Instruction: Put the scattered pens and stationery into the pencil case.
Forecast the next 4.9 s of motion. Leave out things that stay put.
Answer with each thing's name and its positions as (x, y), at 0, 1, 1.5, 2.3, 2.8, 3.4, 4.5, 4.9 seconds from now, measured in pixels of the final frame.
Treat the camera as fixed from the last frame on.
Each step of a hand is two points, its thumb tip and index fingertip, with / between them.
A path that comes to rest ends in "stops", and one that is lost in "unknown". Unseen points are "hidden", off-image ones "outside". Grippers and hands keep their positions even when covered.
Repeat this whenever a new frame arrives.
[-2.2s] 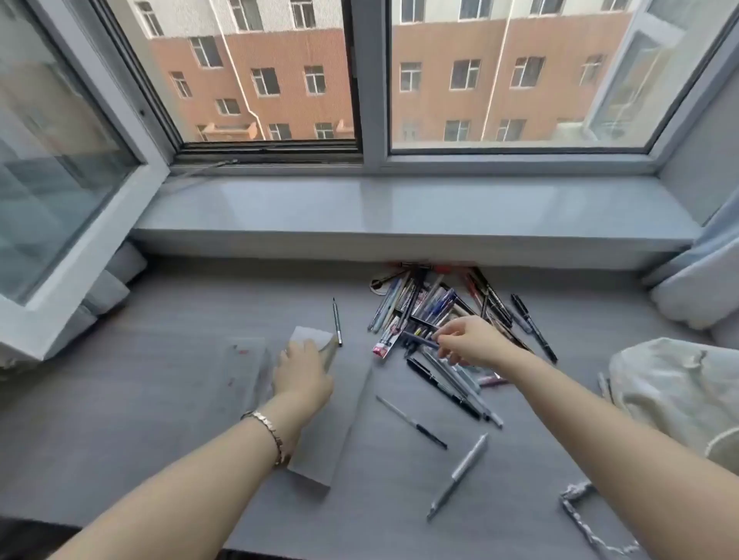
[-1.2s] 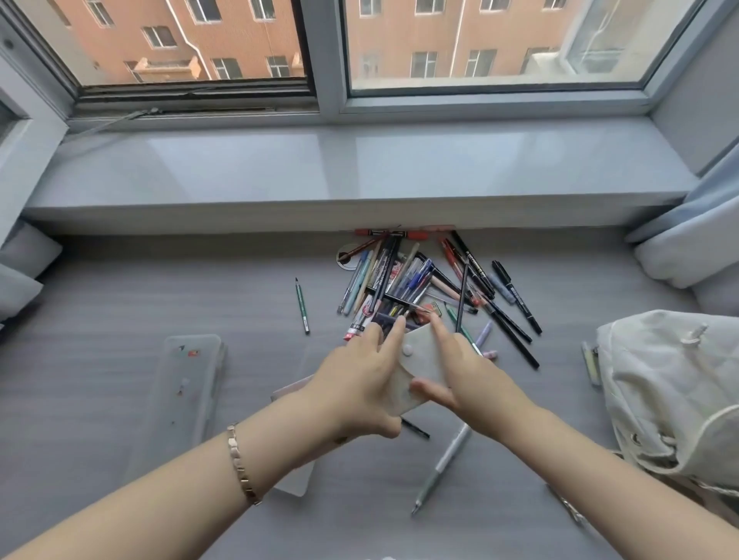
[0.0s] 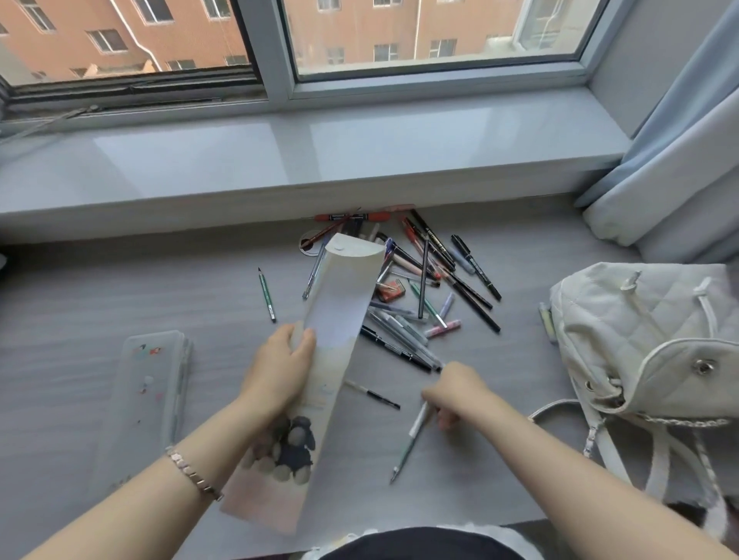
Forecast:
bear-print pencil case: (309, 381) (315, 408) (326, 420) (269, 363) (265, 380) (308, 385) (326, 397) (335, 414)
white pen with grey grip: (412, 436) (400, 348) (367, 326) (254, 284) stops
black twin-tip marker: (395, 350) (376, 312) (388, 347) (368, 331) stops
red and white refill packet: (328, 298) (328, 298) (328, 298) (328, 298) (327, 320) (372, 238) (373, 317) (373, 317)
left hand: (308, 325)/(305, 350) (318, 353)/(310, 369) (338, 357)/(339, 333) (249, 314)/(240, 302) (251, 327)/(251, 315) (304, 329)/(302, 309) (318, 339)/(313, 326) (330, 352)/(320, 336)
right hand: (431, 394)/(436, 407) (364, 316)/(374, 315) (408, 262)/(400, 243) (337, 309)/(335, 311) (321, 342)/(336, 324) (363, 261)/(356, 262) (403, 351)/(404, 332) (408, 345)/(401, 330)

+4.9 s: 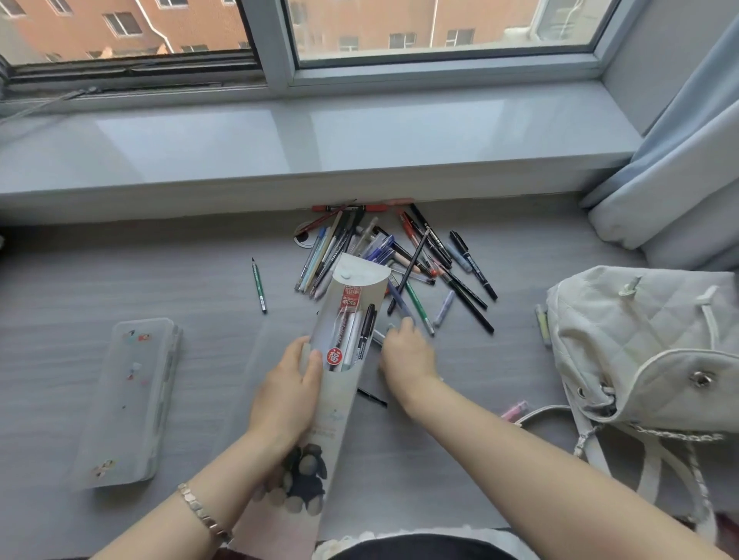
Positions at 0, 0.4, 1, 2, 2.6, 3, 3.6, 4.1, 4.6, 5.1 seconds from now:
bear-print pencil case: (318, 410) (316, 402) (341, 402) (328, 325) (310, 345) (299, 355) (282, 339) (267, 354) (275, 356) (311, 365)
bunch of grey and white pens: (387, 342) (446, 274) (377, 316) (312, 218) (312, 218) (312, 218) (312, 218) (312, 218) (312, 218) hidden
frosted purple pen: (401, 303) (401, 303) (401, 303) (401, 303) (401, 303) (402, 330) (381, 258) (384, 257) (376, 247) (363, 233)
blue gel pen: hidden hidden hidden hidden hidden (365, 261) (365, 261) (372, 251) (371, 242) (323, 201)
left hand: (315, 346)/(307, 330) (311, 341)/(303, 324) (341, 344)/(344, 326) (310, 272)/(311, 271) (297, 291)/(302, 289) (282, 297)/(283, 292) (262, 286)/(264, 281) (245, 304)/(250, 299) (253, 303)/(258, 297) (304, 303)/(307, 290)
right hand: (398, 343)/(393, 327) (427, 273)/(431, 301) (390, 292)/(399, 286) (438, 278)/(440, 281) (418, 300)/(425, 298) (394, 299)/(387, 292) (371, 265)/(366, 276) (362, 263)/(375, 267) (375, 261)/(379, 266) (334, 228)/(336, 202)

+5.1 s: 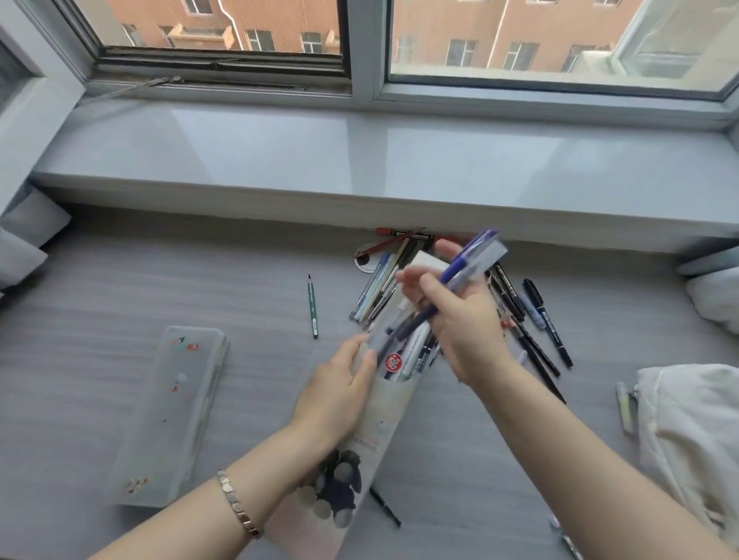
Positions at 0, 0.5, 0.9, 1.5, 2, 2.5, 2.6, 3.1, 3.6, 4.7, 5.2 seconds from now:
bear-print pencil case: (367, 416) (382, 419) (305, 392) (314, 414) (325, 405) (330, 398) (327, 397) (315, 406) (331, 432) (346, 386) (341, 338)
thin black and clear pen: (382, 505) (382, 505) (382, 505) (403, 398) (452, 409) (484, 311) hidden hidden hidden hidden hidden
pale teal lead tube: (364, 452) (364, 452) (364, 452) (409, 397) (404, 449) (404, 449) (404, 449) (404, 449) (404, 449) (404, 449) hidden
frosted purple pen: (453, 286) (369, 312) (321, 327) hidden hidden hidden hidden hidden hidden hidden hidden
blue gel pen: (450, 275) (418, 357) (340, 363) stops
bunch of dark pens: hidden hidden (434, 337) (434, 337) (434, 337) (434, 337) (430, 338) (444, 347) (430, 302) (376, 316) (376, 316)
left hand: (369, 346)/(370, 328) (382, 347)/(383, 334) (291, 331)/(289, 321) (302, 349)/(305, 341) (317, 339)/(318, 330) (321, 335)/(322, 324) (315, 334)/(317, 326) (306, 344)/(304, 332) (325, 366)/(327, 355) (335, 325)/(341, 333) (323, 283)/(332, 289)
right hand: (421, 276)/(429, 249) (402, 329)/(404, 311) (364, 457)/(370, 425) (407, 395)/(415, 388) (440, 371)/(433, 368) (471, 300)/(456, 319) (453, 311)/(444, 309) (449, 318)/(462, 313) (434, 272)/(454, 240) (401, 316)/(401, 307) (421, 272)/(436, 291)

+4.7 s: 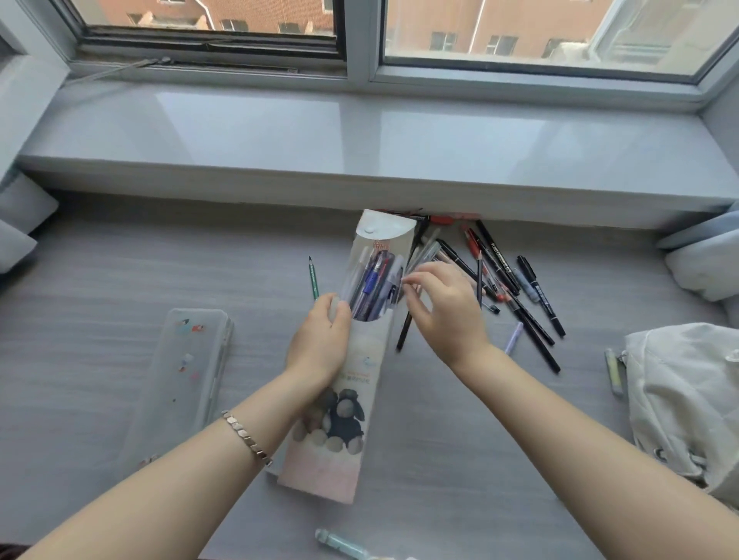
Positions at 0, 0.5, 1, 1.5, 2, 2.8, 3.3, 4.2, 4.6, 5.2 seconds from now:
bear-print pencil case: (354, 358) (347, 313) (352, 337) (399, 365) (407, 358) (351, 329) (361, 349) (399, 362) (394, 337) (387, 342)
beige and lavender pen pair: hidden (413, 266) (459, 230) (453, 259) (432, 267) (369, 233) (369, 233) hidden hidden hidden
peach and black pen pair: (460, 264) hidden hidden hidden hidden (451, 242) (485, 206) (461, 269) (489, 354) (489, 354)
black marker with gold lettering: (497, 256) (497, 256) (497, 256) (497, 256) (497, 256) (497, 256) (497, 256) (497, 256) (479, 227) (502, 260)
left hand: (342, 299)/(347, 308) (328, 260)/(337, 266) (343, 279)/(351, 283) (404, 302)/(404, 290) (407, 298)/(407, 286) (339, 271)/(338, 267) (352, 288)/(352, 282) (398, 302)/(400, 293) (386, 280)/(381, 289) (378, 285)/(384, 294)
right hand: (407, 288)/(406, 280) (420, 250)/(436, 267) (461, 216)/(454, 228) (443, 253)/(464, 231) (432, 265)/(433, 247) (454, 249)/(463, 236) (475, 207)/(478, 207) (438, 265)/(429, 263) (488, 228)/(481, 221) (497, 232)/(498, 247)

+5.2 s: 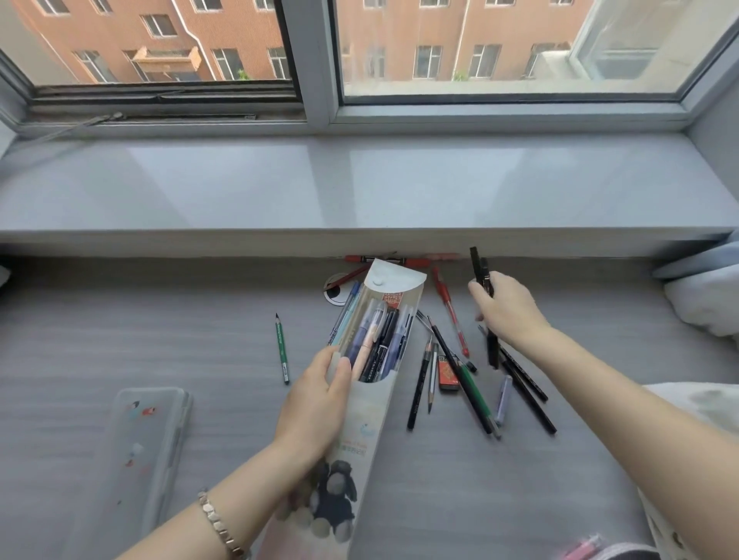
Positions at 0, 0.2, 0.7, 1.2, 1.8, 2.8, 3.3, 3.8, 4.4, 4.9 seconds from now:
bear-print pencil case: (356, 421) (358, 443) (377, 504) (366, 510) (377, 523) (390, 523) (393, 543) (386, 535) (384, 534) (382, 546)
black marker with gold lettering: (485, 306) (478, 337) (440, 489) (535, 412) (460, 431) (458, 454) (448, 462) (445, 467) (434, 455) (441, 475)
left hand: (342, 356)/(352, 361) (347, 377)/(358, 376) (368, 427)/(370, 402) (359, 439)/(358, 414) (380, 446)/(384, 417) (391, 457)/(395, 420) (399, 472)/(409, 442) (383, 470)/(394, 452) (383, 462)/(395, 446) (388, 474)/(397, 448)
right hand: (474, 281)/(477, 298) (467, 305)/(462, 318) (392, 451)/(420, 461) (493, 431)/(494, 403) (438, 425)/(457, 393) (449, 432)/(466, 379) (423, 407)/(450, 354) (473, 395)/(461, 365) (457, 425)/(464, 401) (443, 390)/(451, 370)

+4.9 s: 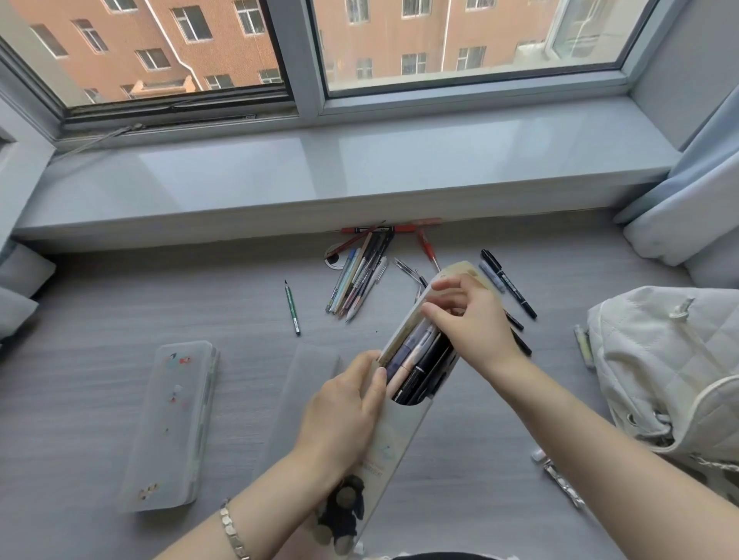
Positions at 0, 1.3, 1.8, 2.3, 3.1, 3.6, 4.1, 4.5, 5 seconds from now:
bear-print pencil case: (381, 421) (432, 348) (418, 352) (415, 361) (408, 363) (379, 399) (395, 409) (401, 404) (394, 409)
left hand: (382, 368)/(389, 353) (392, 414)/(361, 338) (380, 415)/(349, 337) (381, 414)/(355, 341) (375, 409)/(358, 338) (331, 415)/(349, 354) (343, 422)/(367, 358) (351, 440)/(375, 368) (344, 412)/(380, 371)
right hand: (422, 302)/(427, 285) (460, 308)/(468, 307) (491, 302)/(520, 269) (492, 304)/(498, 301) (440, 340)/(438, 318) (446, 413)/(443, 385) (441, 399)/(451, 400) (450, 402)/(452, 395) (443, 418)/(434, 387)

